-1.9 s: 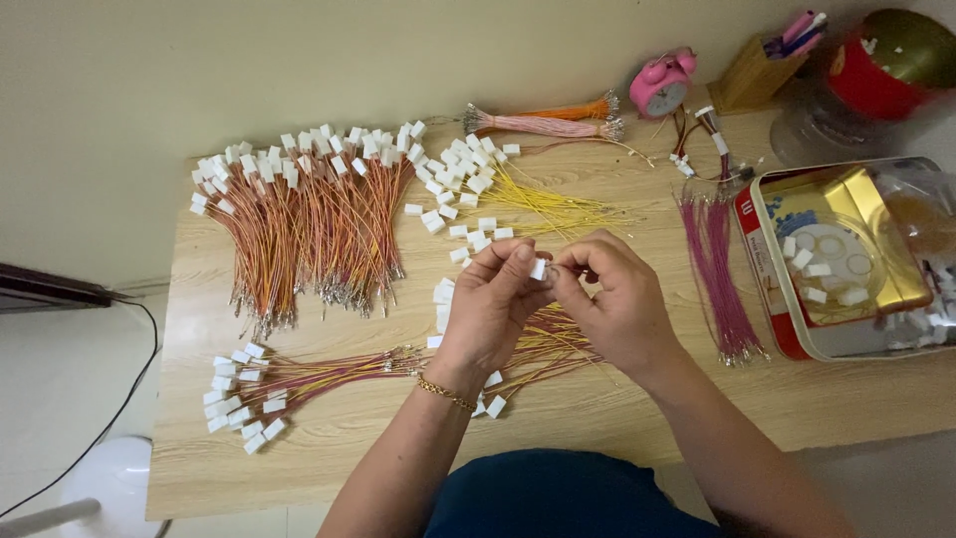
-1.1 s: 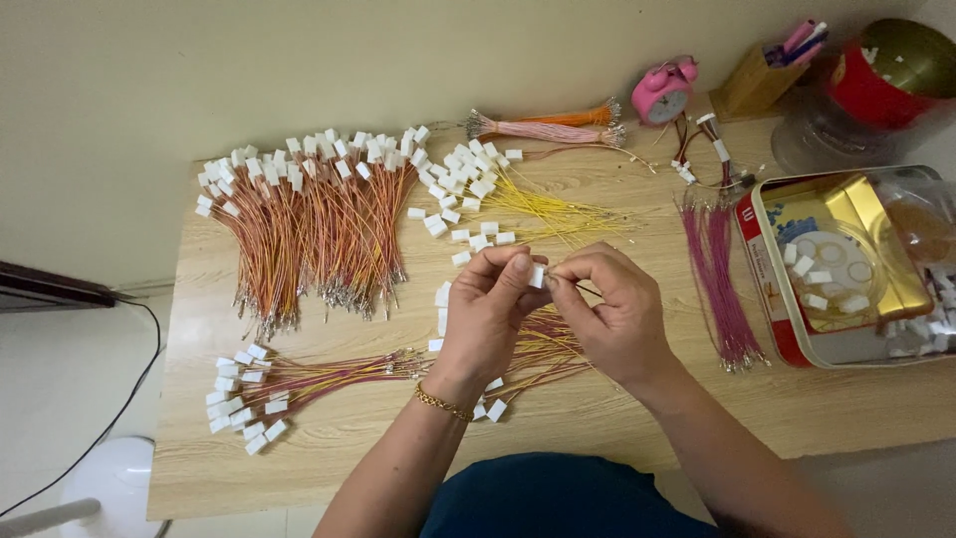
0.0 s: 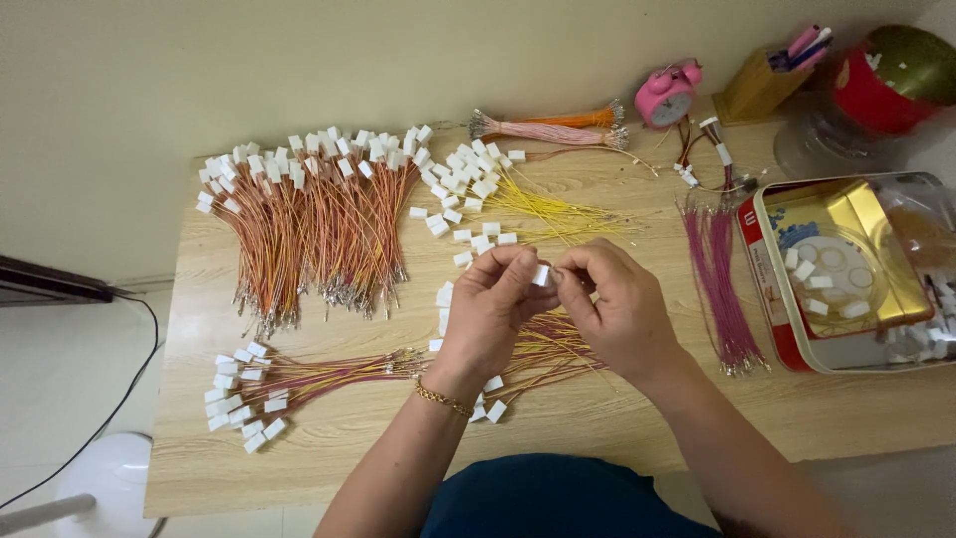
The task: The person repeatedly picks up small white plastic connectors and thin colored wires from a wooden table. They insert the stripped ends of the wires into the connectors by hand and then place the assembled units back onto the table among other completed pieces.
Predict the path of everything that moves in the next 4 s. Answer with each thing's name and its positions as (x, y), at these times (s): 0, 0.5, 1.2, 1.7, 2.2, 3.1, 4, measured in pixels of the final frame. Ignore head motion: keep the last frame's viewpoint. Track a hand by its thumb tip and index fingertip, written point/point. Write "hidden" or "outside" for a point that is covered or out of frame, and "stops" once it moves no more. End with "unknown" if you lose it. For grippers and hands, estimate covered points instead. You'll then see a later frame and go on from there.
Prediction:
thin magenta wire: (586, 284) (576, 286) (577, 263) (583, 275) (579, 271) (584, 270) (590, 281)
left hand: (526, 254)/(531, 258) (516, 262)/(523, 264) (508, 256)/(514, 250) (539, 265)/(543, 266) (532, 266)/(542, 259) (531, 260)/(540, 255) (512, 251)/(522, 238)

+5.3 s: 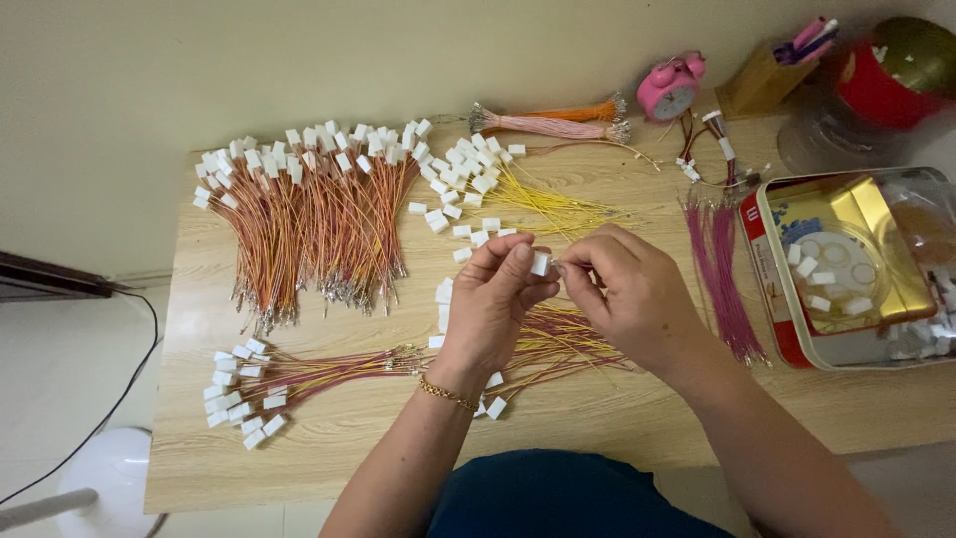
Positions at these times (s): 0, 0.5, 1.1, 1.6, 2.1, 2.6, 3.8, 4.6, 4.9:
left hand: (521, 249)/(526, 240) (522, 248)/(530, 243) (522, 251)/(526, 243) (518, 254)/(522, 247) (503, 251)/(511, 246) (514, 251)/(520, 245) (509, 252)/(508, 245) (519, 258)/(518, 251) (517, 256)/(519, 248)
right hand: (567, 262)/(573, 274) (564, 262)/(567, 272) (560, 263)/(565, 270) (555, 263)/(558, 274) (545, 274)/(544, 271) (549, 259)/(551, 267) (551, 274)/(553, 276) (557, 268)/(558, 277) (562, 266)/(560, 275)

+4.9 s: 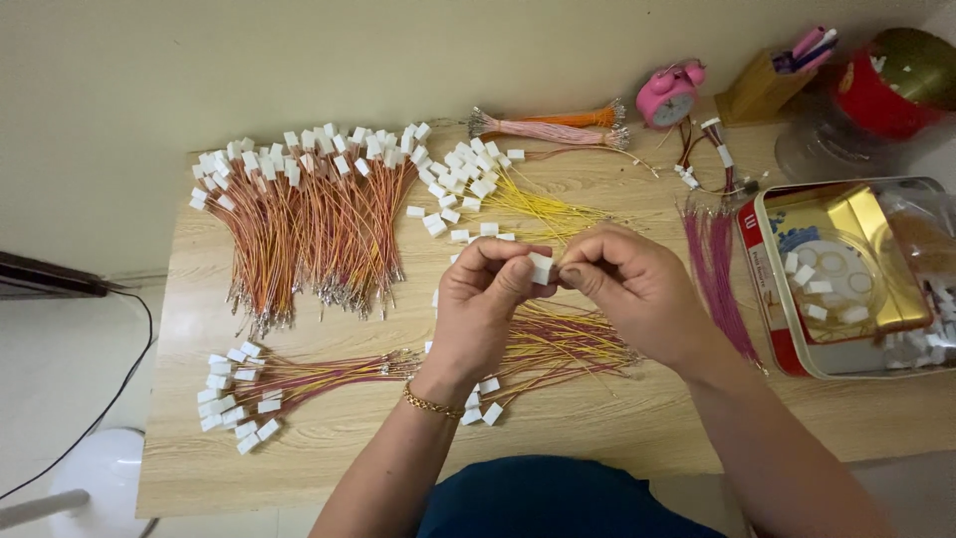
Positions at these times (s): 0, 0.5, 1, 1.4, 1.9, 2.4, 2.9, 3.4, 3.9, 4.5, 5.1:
thin magenta wire: (590, 269) (594, 276) (591, 276) (591, 277) (589, 279) (590, 281) (589, 283) (589, 289) (583, 259) (581, 276) (580, 270)
left hand: (519, 261)/(522, 252) (520, 259)/(522, 252) (520, 259)/(521, 250) (518, 261)/(518, 253) (516, 264)/(516, 255) (518, 263)/(517, 256) (520, 262)/(519, 255) (522, 267)/(521, 260) (492, 245)/(517, 238) (519, 258)/(531, 253) (523, 265)/(538, 261)

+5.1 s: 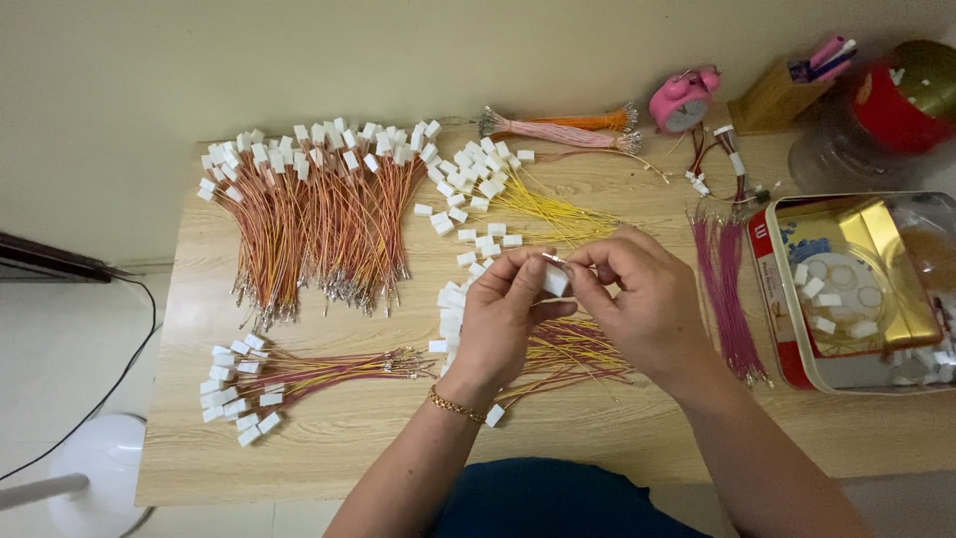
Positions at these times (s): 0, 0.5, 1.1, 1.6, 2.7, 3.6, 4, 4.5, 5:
white connector with yellow wire: (554, 281) (561, 286) (556, 293) (551, 293) (553, 284) (551, 264) (553, 269) (531, 247) (536, 246)
left hand: (532, 261)/(548, 258) (549, 265)/(556, 260) (549, 268)/(554, 267) (543, 270)/(551, 268) (540, 260)/(550, 255) (531, 243)/(542, 243) (534, 247)/(547, 248) (511, 241)/(525, 217) (514, 241)/(529, 224)
right hand: (575, 268)/(578, 269) (574, 271)/(572, 271) (576, 268)/(578, 287) (567, 272)/(578, 282) (573, 261)/(572, 268) (584, 256)/(573, 251) (579, 251)/(574, 247) (586, 251)/(588, 260) (588, 250)/(590, 260)

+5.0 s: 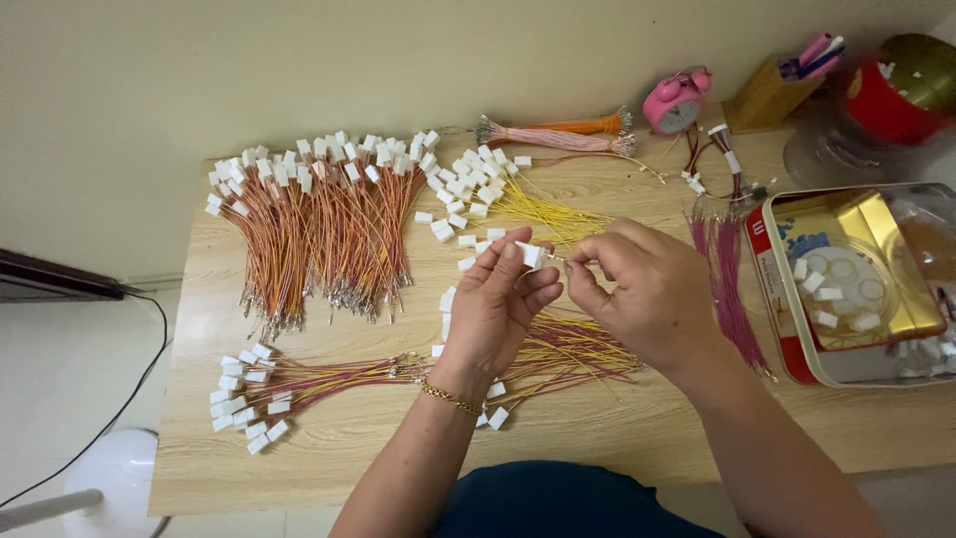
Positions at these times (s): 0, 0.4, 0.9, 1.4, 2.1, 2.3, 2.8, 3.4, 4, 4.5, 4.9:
white connector with yellow wire: (530, 254) (535, 257) (540, 262) (538, 266) (537, 275) stops
thin magenta wire: (590, 263) (589, 267) (586, 271) (582, 268) (577, 278) (580, 276) (580, 286) stops
left hand: (508, 249)/(523, 232) (512, 250)/(525, 231) (522, 256)/(528, 237) (519, 262)/(527, 243) (518, 271)/(523, 254) (519, 269)/(523, 253) (521, 275)/(524, 259) (511, 272)/(515, 257) stops
right hand: (579, 256)/(581, 266) (577, 257)/(580, 265) (567, 263)/(576, 271) (563, 269)/(564, 267) (562, 278)/(561, 282) (557, 279)/(556, 282) (560, 282)/(559, 289) (553, 283)/(551, 284) (561, 279)/(559, 283) (550, 283)/(550, 285) (553, 269)/(557, 277)

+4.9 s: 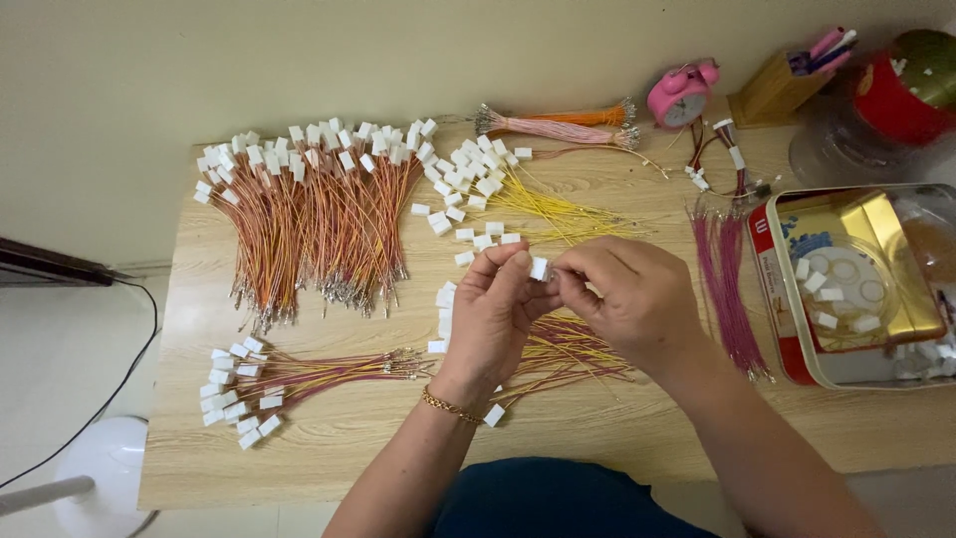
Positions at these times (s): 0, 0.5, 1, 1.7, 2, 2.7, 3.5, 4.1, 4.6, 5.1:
white connector with yellow wire: (538, 267) (541, 271) (544, 273) (535, 266) (451, 234) (487, 285) stops
thin magenta wire: (589, 281) (588, 279) (584, 279) (588, 268) (543, 237) (550, 337) hidden hidden hidden hidden
left hand: (519, 259)/(520, 249) (524, 260)/(524, 252) (524, 264)/(527, 254) (515, 258)/(517, 247) (434, 227)/(433, 219) (472, 304)/(465, 295) (464, 277)/(458, 263) (490, 177)/(494, 168) (507, 181)/(509, 179) (530, 154)/(529, 147)
right hand: (560, 260)/(564, 268) (561, 264)/(566, 270) (556, 267)/(564, 278) (566, 263)/(558, 263) (591, 251)/(575, 245) (528, 317)/(529, 309) (566, 272)/(562, 270) (659, 277)/(655, 267) (717, 250)/(719, 240) (694, 244)/(699, 241)

